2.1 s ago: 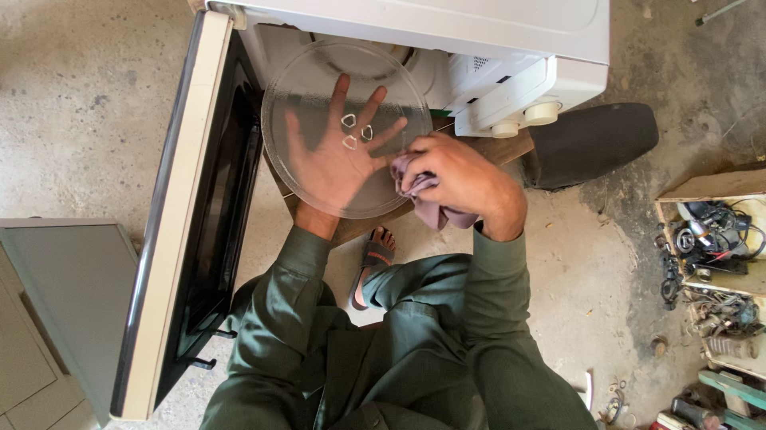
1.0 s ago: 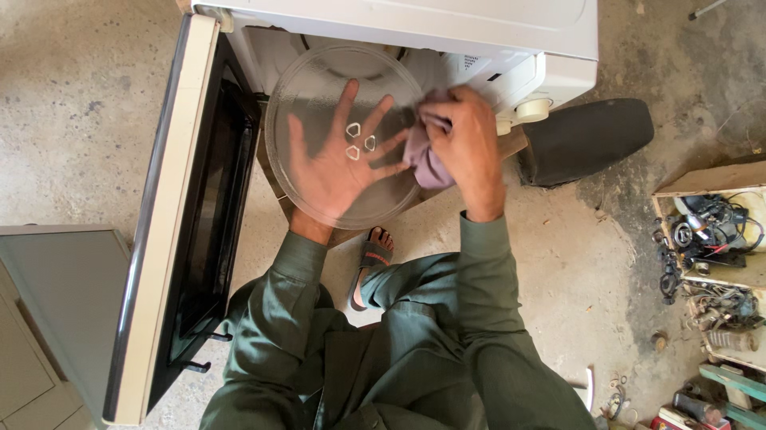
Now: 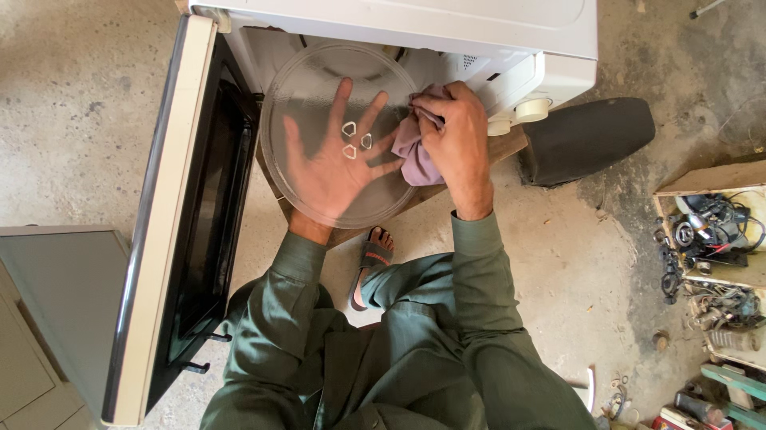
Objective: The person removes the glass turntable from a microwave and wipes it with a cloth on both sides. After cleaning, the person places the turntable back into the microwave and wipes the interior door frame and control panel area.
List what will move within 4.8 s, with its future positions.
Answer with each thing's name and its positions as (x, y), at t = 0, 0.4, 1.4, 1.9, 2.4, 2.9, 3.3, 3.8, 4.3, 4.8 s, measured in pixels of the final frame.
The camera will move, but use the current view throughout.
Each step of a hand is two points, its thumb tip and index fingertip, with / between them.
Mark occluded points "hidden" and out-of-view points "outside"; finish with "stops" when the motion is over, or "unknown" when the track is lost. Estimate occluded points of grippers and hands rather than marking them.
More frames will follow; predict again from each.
round glass turntable plate: (347, 135) (346, 135) (346, 136) (345, 134) (358, 144) (357, 145) (380, 158) (331, 130) (324, 125) (334, 128)
mauve cleaning cloth: (415, 145) (415, 147) (400, 173) (305, 200) (410, 125) (300, 198) (380, 134) (387, 171) (355, 255) (357, 147)
left hand: (281, 120)/(346, 83) (279, 120)/(344, 82) (276, 121)/(341, 85) (281, 123)/(345, 84) (300, 127)/(362, 97) (298, 125)/(360, 100) (329, 133)/(381, 118) (266, 119)/(326, 79) (258, 119)/(316, 75) (273, 120)/(328, 81)
right hand: (422, 115)/(416, 96) (423, 116)/(416, 100) (409, 137)/(409, 133) (307, 185)/(296, 173) (419, 104)/(416, 81) (287, 202)/(282, 190) (372, 122)/(366, 104) (396, 135)/(401, 127) (324, 231)/(312, 228) (368, 195)/(366, 154)

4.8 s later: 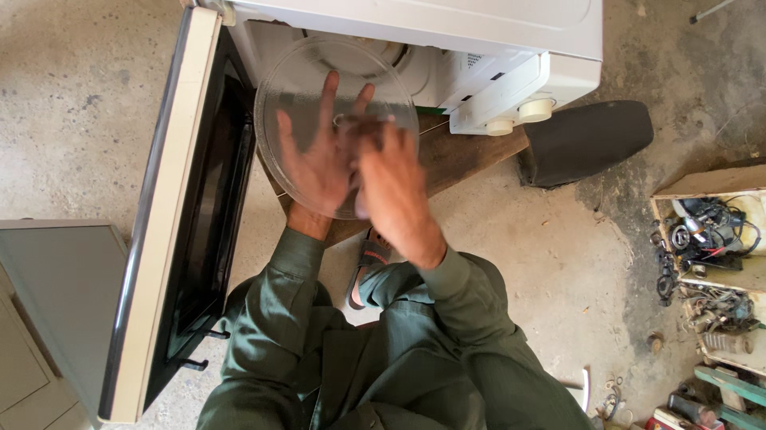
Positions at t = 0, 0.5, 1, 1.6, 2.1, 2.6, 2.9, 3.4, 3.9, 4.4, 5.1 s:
round glass turntable plate: (336, 127) (345, 130) (340, 130) (352, 136) stops
mauve cleaning cloth: (359, 146) (319, 218) (414, 176) (429, 136) (434, 143) (432, 147) stops
left hand: (275, 118)/(330, 80) (280, 118)/(343, 81) (275, 119)/(336, 80) (286, 118)/(353, 87) (279, 118)/(352, 84) (279, 120)/(353, 84) (279, 118)/(349, 82) (285, 117)/(354, 85) stops
right hand: (369, 194)/(367, 153) (339, 234)/(315, 216) (409, 167)/(410, 149) (427, 115)/(440, 102) (432, 109)/(418, 113) (434, 106)/(420, 122) (432, 107)/(420, 116) (427, 113)/(417, 120) (427, 110)/(416, 117) stops

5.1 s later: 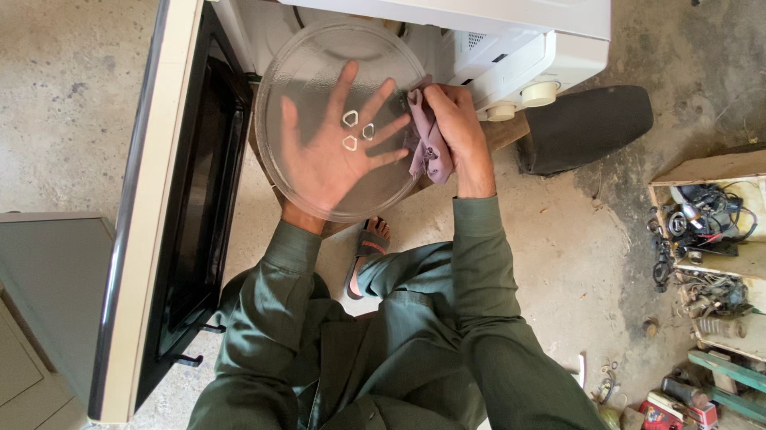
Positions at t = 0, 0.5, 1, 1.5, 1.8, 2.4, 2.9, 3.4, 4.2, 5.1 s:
round glass turntable plate: (345, 121) (337, 117) (336, 121) (360, 135) (369, 139) (360, 138) (352, 132) (334, 118) (331, 114) (336, 118)
mauve cleaning cloth: (427, 136) (410, 124) (402, 94) (407, 76) (392, 73) (323, 110) (311, 150) (337, 202) (395, 178) (423, 130)
left hand: (280, 102)/(352, 67) (269, 103)/(335, 64) (273, 105)/(341, 63) (308, 102)/(379, 79) (321, 103)/(387, 98) (302, 115)/(353, 81) (295, 102)/(356, 77) (270, 98)/(335, 64) (263, 100)/(325, 59) (269, 99)/(333, 61)
right hand: (430, 92)/(419, 108) (416, 95)/(416, 92) (400, 105)/(423, 70) (413, 94)/(417, 50) (398, 96)/(395, 53) (317, 129)/(311, 85) (305, 196)/(279, 178) (349, 226)/(326, 217) (396, 190)/(388, 183) (414, 128)/(414, 108)

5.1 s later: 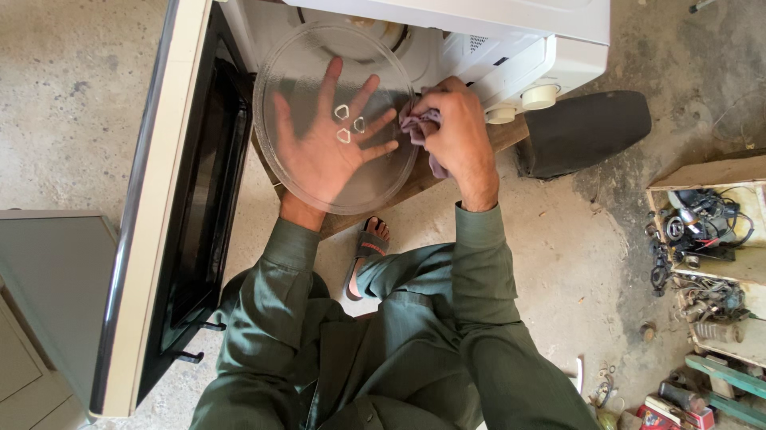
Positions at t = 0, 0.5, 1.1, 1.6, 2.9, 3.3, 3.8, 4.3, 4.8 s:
round glass turntable plate: (337, 118) (356, 130) (348, 124) (345, 124) (340, 120) (335, 118) (363, 136) (369, 140) (367, 143)
mauve cleaning cloth: (423, 131) (424, 89) (309, 113) (374, 90) (353, 143) (345, 122) (360, 97) (353, 104) (340, 98)
left hand: (271, 99)/(335, 62) (292, 100)/(363, 76) (279, 97)/(341, 69) (280, 98)/(346, 70) (276, 102)/(346, 71) (270, 97)/(331, 66) (315, 105)/(372, 94) (322, 106)/(372, 91) (320, 105)/(362, 82)
right hand: (414, 130)/(414, 109) (429, 89)/(422, 80) (280, 185)/(264, 155) (366, 104)/(368, 61) (367, 129)/(361, 106) (354, 161)/(336, 130) (363, 122)/(353, 97) (362, 127)/(347, 101) (347, 133)/(327, 104)

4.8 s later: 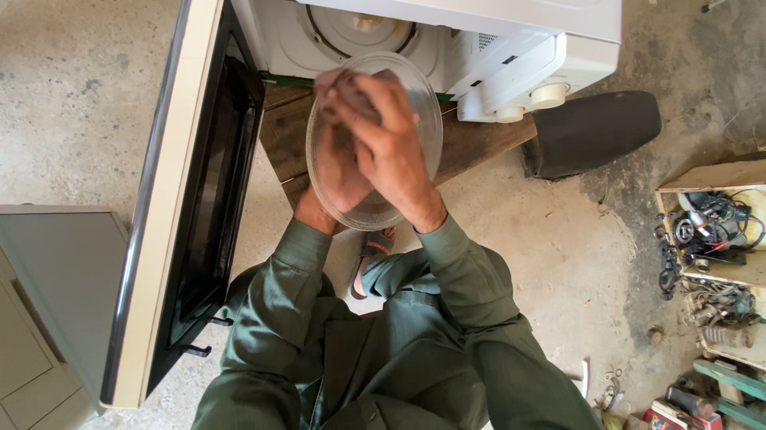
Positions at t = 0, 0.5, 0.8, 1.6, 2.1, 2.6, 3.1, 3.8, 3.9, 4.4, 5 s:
round glass turntable plate: (373, 141) (383, 146) (364, 137) (342, 115) (337, 111) (335, 109) (333, 108) (344, 119) (345, 120) (357, 125) (362, 131)
mauve cleaning cloth: (347, 96) (366, 85) (309, 146) (387, 201) (398, 192) (392, 186) (390, 177) (433, 120) stops
left hand: (328, 103)/(370, 80) (343, 108)/(398, 101) (307, 99)/(358, 87) (277, 93)/(337, 57) (265, 97)/(324, 55) (259, 102)/(318, 55) (255, 104)/(315, 53) (272, 107)/(335, 63) (274, 104)/(339, 62) (289, 105)/(356, 70) (296, 106)/(364, 75)
right hand: (353, 131)/(334, 102) (373, 115)/(355, 90) (316, 170)/(300, 156) (363, 203)/(360, 194) (391, 198)/(386, 193) (390, 193)/(381, 188) (398, 180)/(390, 177) (415, 105)/(413, 95) (419, 105)/(421, 91) (427, 87)/(431, 74) (430, 93)/(432, 82)

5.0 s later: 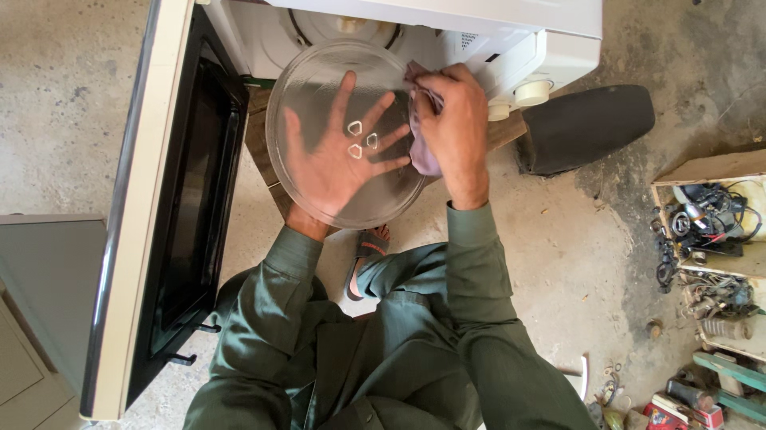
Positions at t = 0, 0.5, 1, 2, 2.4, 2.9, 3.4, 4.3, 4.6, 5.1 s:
round glass turntable plate: (349, 134) (354, 135) (363, 137) (339, 122) (377, 124) (358, 118) (326, 145) (341, 146) (351, 152) (359, 160)
mauve cleaning cloth: (423, 123) (404, 122) (399, 120) (433, 169) (470, 173) (376, 221) (382, 249) (306, 170) (366, 102) (366, 91)
left hand: (282, 110)/(349, 78) (287, 111)/(355, 79) (303, 109)/(367, 83) (267, 104)/(330, 63) (286, 111)/(325, 106) (310, 110)/(328, 93) (277, 120)/(340, 94) (292, 113)/(358, 84) (313, 112)/(380, 101) (330, 116)/(399, 120)
right hand: (416, 93)/(418, 82) (397, 94)/(398, 81) (398, 87)/(393, 67) (410, 112)/(403, 124) (448, 131)/(450, 126) (382, 165)/(386, 177) (314, 228)/(336, 205) (317, 200)/(296, 179) (380, 111)/(363, 80) (373, 102)/(372, 75)

